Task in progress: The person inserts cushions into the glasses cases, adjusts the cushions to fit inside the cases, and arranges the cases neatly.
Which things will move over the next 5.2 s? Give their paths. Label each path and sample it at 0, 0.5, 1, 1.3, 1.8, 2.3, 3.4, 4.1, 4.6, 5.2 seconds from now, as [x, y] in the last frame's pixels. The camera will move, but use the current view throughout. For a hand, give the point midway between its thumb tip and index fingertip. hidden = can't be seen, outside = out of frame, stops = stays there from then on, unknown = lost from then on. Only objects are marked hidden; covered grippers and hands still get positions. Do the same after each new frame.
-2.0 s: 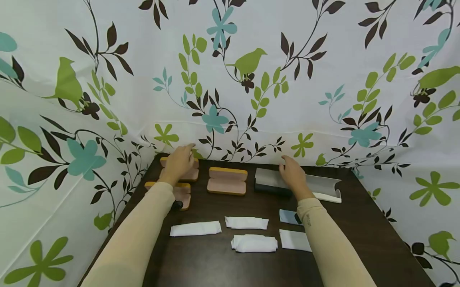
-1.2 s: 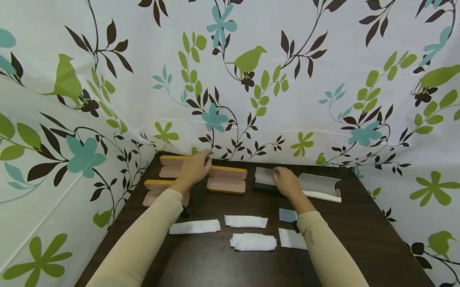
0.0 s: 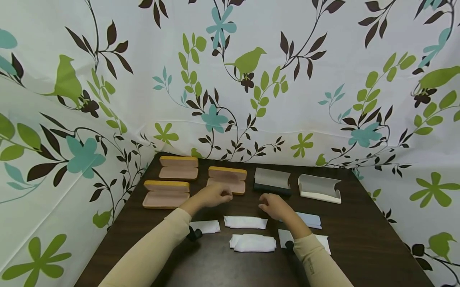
folded white cloth: [246, 222] [246, 222] [245, 222] [245, 222] [245, 222] [245, 223] [246, 217] [249, 213] [255, 207] [264, 194]
left hand: [230, 201] [235, 215] [234, 223] [234, 223] [232, 225] [230, 225] [231, 219] [235, 213] [241, 205] [251, 191]
right hand: [259, 206] [255, 219] [257, 226] [257, 225] [258, 225] [259, 227] [260, 225] [263, 221] [269, 211] [276, 198]

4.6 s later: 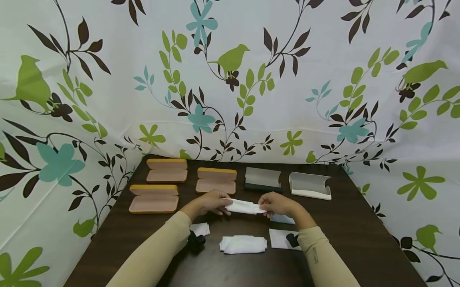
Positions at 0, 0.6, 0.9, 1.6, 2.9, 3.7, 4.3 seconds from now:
folded white cloth: [245, 207] [253, 194] [257, 186] [263, 181] [263, 183] [262, 182] hidden
left hand: [231, 206] [240, 191] [243, 182] [248, 176] [251, 189] [248, 188] [243, 188]
right hand: [259, 211] [266, 198] [269, 190] [275, 183] [277, 190] [269, 172] [268, 196]

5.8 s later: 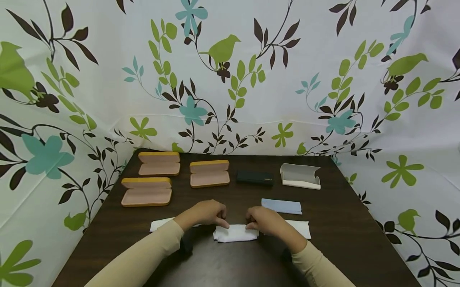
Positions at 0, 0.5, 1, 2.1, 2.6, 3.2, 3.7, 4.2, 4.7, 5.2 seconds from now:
thick folded white cloth: [236, 234] [235, 233] [235, 235] [233, 227] [235, 217] [243, 204] [258, 196] [270, 191] [274, 188] [282, 187]
left hand: [224, 227] [219, 233] [216, 237] [215, 232] [220, 222] [229, 205] [247, 197] [258, 192] [260, 188] [269, 187]
right hand: [246, 228] [249, 234] [252, 238] [247, 231] [248, 222] [253, 209] [267, 198] [283, 193] [286, 191] [293, 190]

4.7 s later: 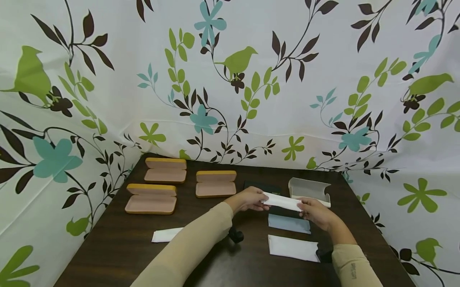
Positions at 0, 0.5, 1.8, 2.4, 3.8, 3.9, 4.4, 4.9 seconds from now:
thick folded white cloth: [282, 202] [291, 202] [301, 196] [305, 195] stops
left hand: [269, 202] [278, 201] [288, 195] [293, 193] [295, 184] [297, 185] stops
right hand: [295, 207] [303, 206] [313, 202] [319, 199] [323, 195] stops

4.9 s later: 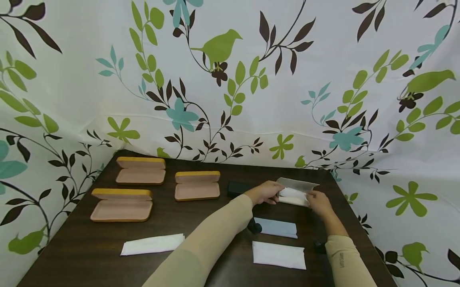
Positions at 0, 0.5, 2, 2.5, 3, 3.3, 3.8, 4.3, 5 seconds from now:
folded light blue cloth: [277, 228] [277, 228] [277, 228] [277, 228] [276, 227] [275, 226] [272, 221] [264, 216] [254, 213]
left hand: [285, 190] [282, 190] [267, 194] [262, 219] [259, 230] [258, 229] [256, 220] [248, 215] [238, 212]
right hand: [309, 196] [313, 182] [295, 212] [289, 223] [289, 232] [289, 231] [285, 226] [276, 220] [266, 217]

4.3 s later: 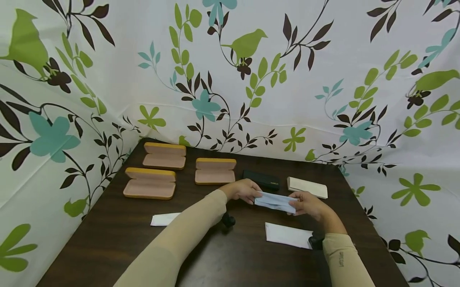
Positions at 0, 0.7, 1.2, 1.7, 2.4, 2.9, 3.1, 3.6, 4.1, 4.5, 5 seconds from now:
folded light blue cloth: [276, 203] [267, 199] [260, 196] [253, 194] [243, 191] [238, 186] [235, 186] [230, 185] [223, 184] [220, 182] [219, 179]
left hand: [262, 199] [253, 196] [246, 194] [239, 192] [229, 188] [223, 184] [221, 183] [214, 181] [207, 180] [203, 179] [202, 175]
right hand: [288, 205] [279, 202] [272, 199] [266, 197] [256, 192] [251, 188] [249, 187] [243, 185] [236, 185] [233, 184] [232, 179]

